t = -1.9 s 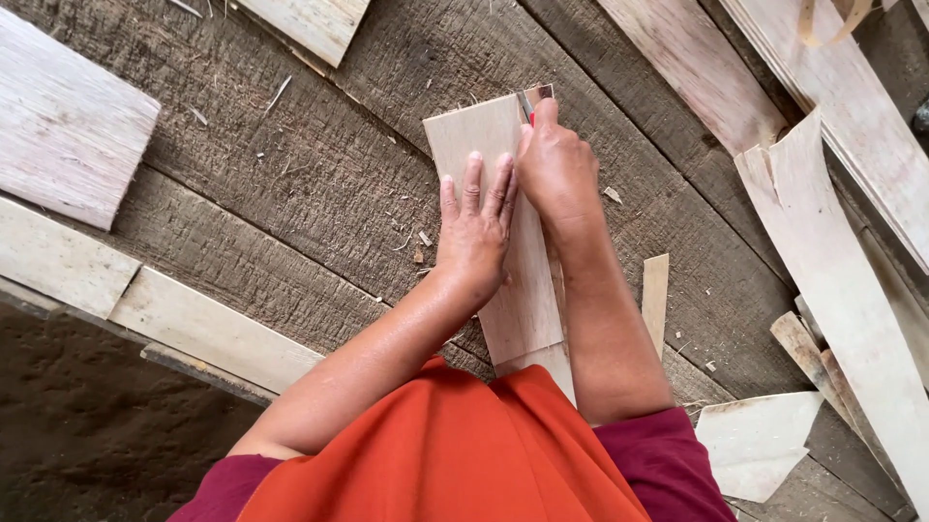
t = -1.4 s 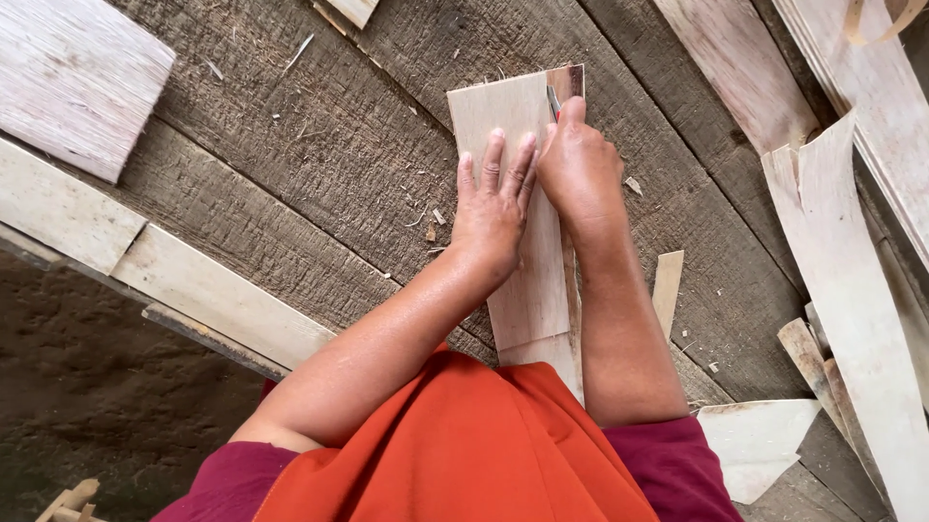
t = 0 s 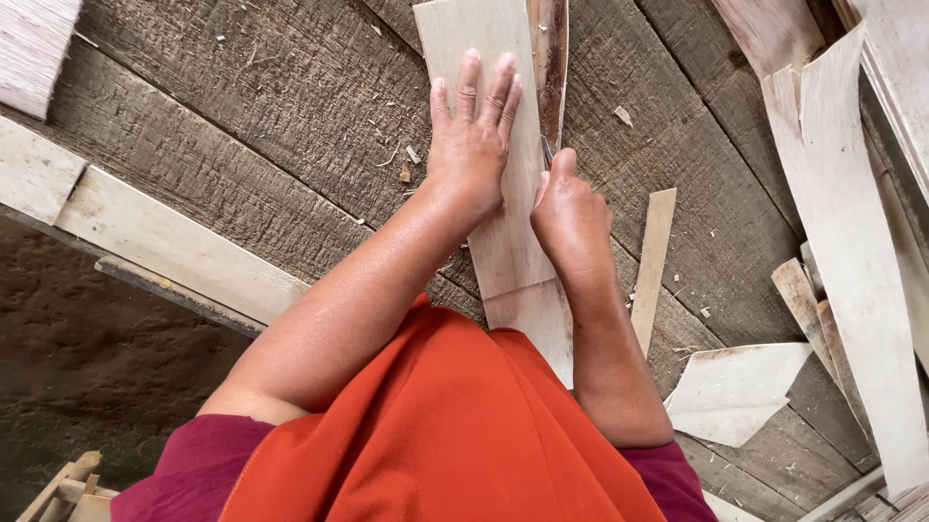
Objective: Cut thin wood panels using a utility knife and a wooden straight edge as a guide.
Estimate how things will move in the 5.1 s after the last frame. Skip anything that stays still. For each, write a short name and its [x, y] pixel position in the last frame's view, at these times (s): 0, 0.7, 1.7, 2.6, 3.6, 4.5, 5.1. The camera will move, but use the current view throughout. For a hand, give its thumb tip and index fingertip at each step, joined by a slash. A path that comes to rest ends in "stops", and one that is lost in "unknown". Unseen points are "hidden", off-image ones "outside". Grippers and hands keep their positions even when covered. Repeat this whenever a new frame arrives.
red utility knife: [550, 160] [555, 208] [565, 268] [565, 292] [563, 228] [578, 292] [578, 314]
plain pale wooden straight edge panel: [496, 145] [500, 153] [510, 165] [521, 176] [504, 134] [515, 223] [520, 260]
left hand: [494, 202]/[521, 83] [483, 185]/[549, 110] [500, 196]/[548, 110] [502, 211]/[497, 92] [474, 190]/[454, 167] [488, 292]/[477, 271] [510, 299]/[495, 231]
right hand: [545, 175]/[558, 180] [551, 221]/[560, 228] [558, 282]/[568, 287] [560, 294]/[567, 298] [556, 230]/[564, 234] [555, 292]/[569, 272] [552, 321]/[572, 310]

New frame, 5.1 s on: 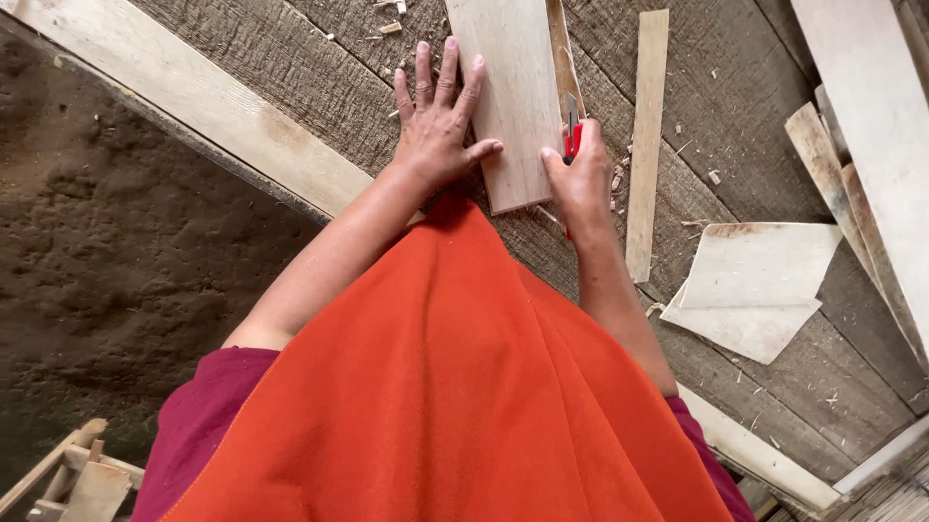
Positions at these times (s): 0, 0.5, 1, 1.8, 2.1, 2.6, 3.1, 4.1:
red utility knife: [573, 141] [570, 140] [566, 141] [557, 136] [558, 133] [568, 112] [555, 43] hidden
plain pale wooden straight edge panel: [508, 87] [511, 97] [511, 94] [509, 79] [507, 73] [500, 40] [494, 56] [496, 62]
left hand: [502, 150]/[480, 59] [498, 158]/[478, 63] [498, 159]/[479, 65] [499, 158]/[483, 64] [500, 154]/[492, 69] [495, 155]/[528, 45] [484, 148]/[519, 54] [496, 113]/[529, 44]
right hand: [546, 153]/[567, 138] [545, 155]/[567, 139] [545, 156]/[566, 141] [544, 153]/[565, 131] [542, 155]/[565, 136] [562, 111]/[568, 125] [547, 49]/[558, 47] [557, 93]/[568, 93]

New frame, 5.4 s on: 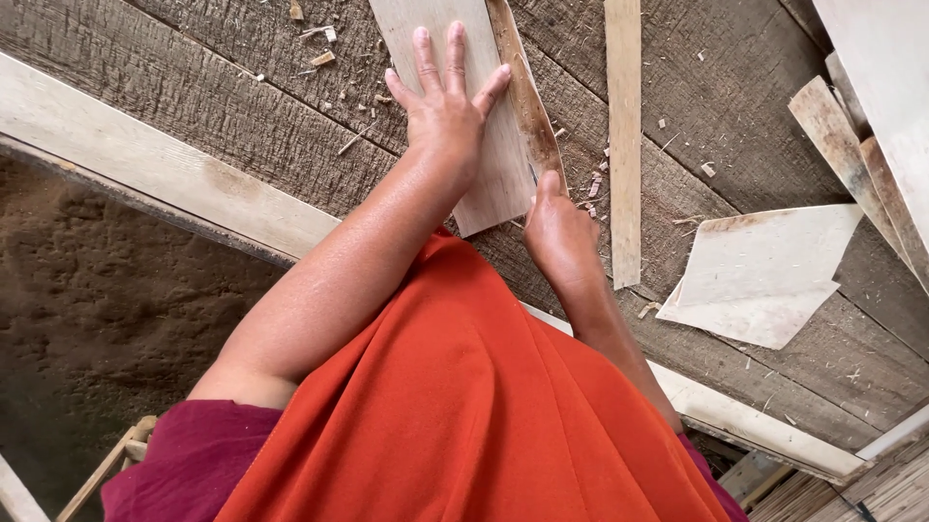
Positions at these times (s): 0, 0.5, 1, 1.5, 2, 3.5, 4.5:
red utility knife: [536, 180] [541, 199] [563, 243] [610, 201] [524, 171] outside outside
plain pale wooden straight edge panel: [459, 94] [460, 92] [459, 96] [441, 75] [440, 73] outside outside
narrow bark-edged wood strip: [524, 84] [524, 84] [524, 84] [569, 82] outside stops
left hand: [439, 150]/[508, 65] [435, 158]/[508, 64] [432, 142]/[511, 66] [464, 193]/[472, 62] [439, 116]/[387, 48] outside outside
right hand: [538, 202]/[545, 202] [544, 217]/[547, 223] [555, 250]/[567, 259] [592, 211]/[600, 209] [489, 190]/[523, 167] outside outside

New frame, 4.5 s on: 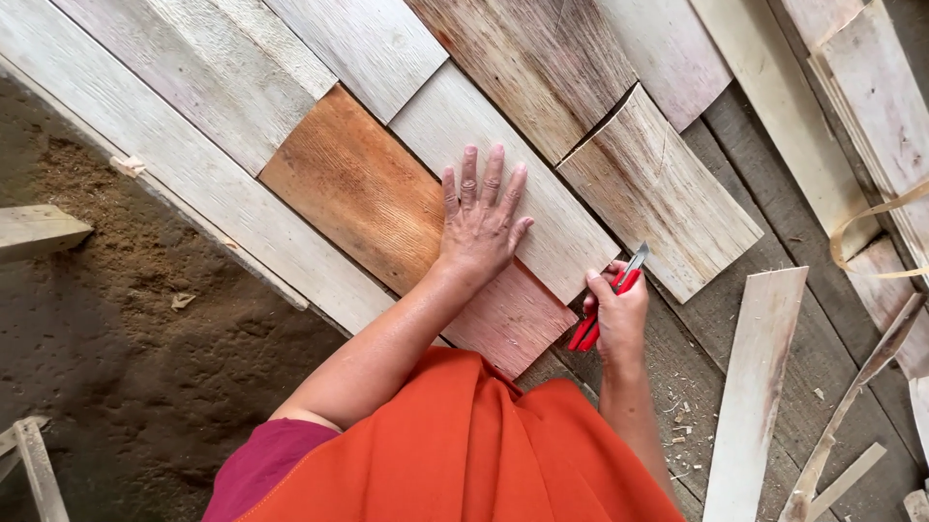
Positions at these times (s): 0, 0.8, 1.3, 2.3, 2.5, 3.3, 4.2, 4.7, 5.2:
red utility knife: [613, 294] [627, 283] [628, 277] [716, 417] [722, 436] [809, 486] [802, 383] [817, 351] [773, 434]
long thin wood panel with brown stain: [755, 394] [755, 394] [755, 394] [744, 387] [743, 384] [757, 406] [719, 439] [726, 440] [730, 435]
left hand: [532, 222]/[523, 170] [531, 222]/[528, 164] [536, 227]/[531, 162] [648, 410]/[656, 390] [668, 427]/[670, 406] [756, 415]/[751, 397] [725, 416]/[749, 389] [726, 415]/[751, 387] [701, 415]/[745, 385]
right hand: [591, 273]/[613, 264] [600, 266]/[611, 264] [601, 268]/[613, 266] [691, 410]/[726, 412] [702, 430]/[732, 428] [783, 478]/[783, 471] [749, 361]/[762, 358] [752, 354]/[759, 337] [743, 436]/[764, 430]

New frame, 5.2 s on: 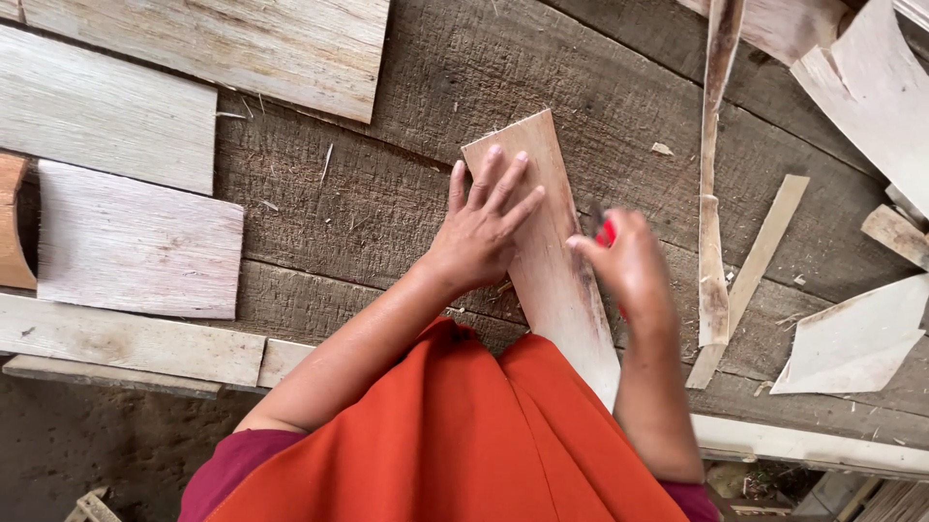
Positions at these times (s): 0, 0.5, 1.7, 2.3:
red utility knife: [605, 235] [634, 235] [570, 221] [701, 138]
long thin wood panel with brown stain: [549, 261] [564, 243] [453, 40] [557, 84]
left hand: [511, 253]/[540, 192] [521, 202]/[520, 185] [320, 39]/[320, 34] [454, 106]/[450, 96]
right hand: [566, 255]/[599, 234] [598, 220]/[614, 202] [611, 187]/[601, 189] [648, 132]/[686, 107]

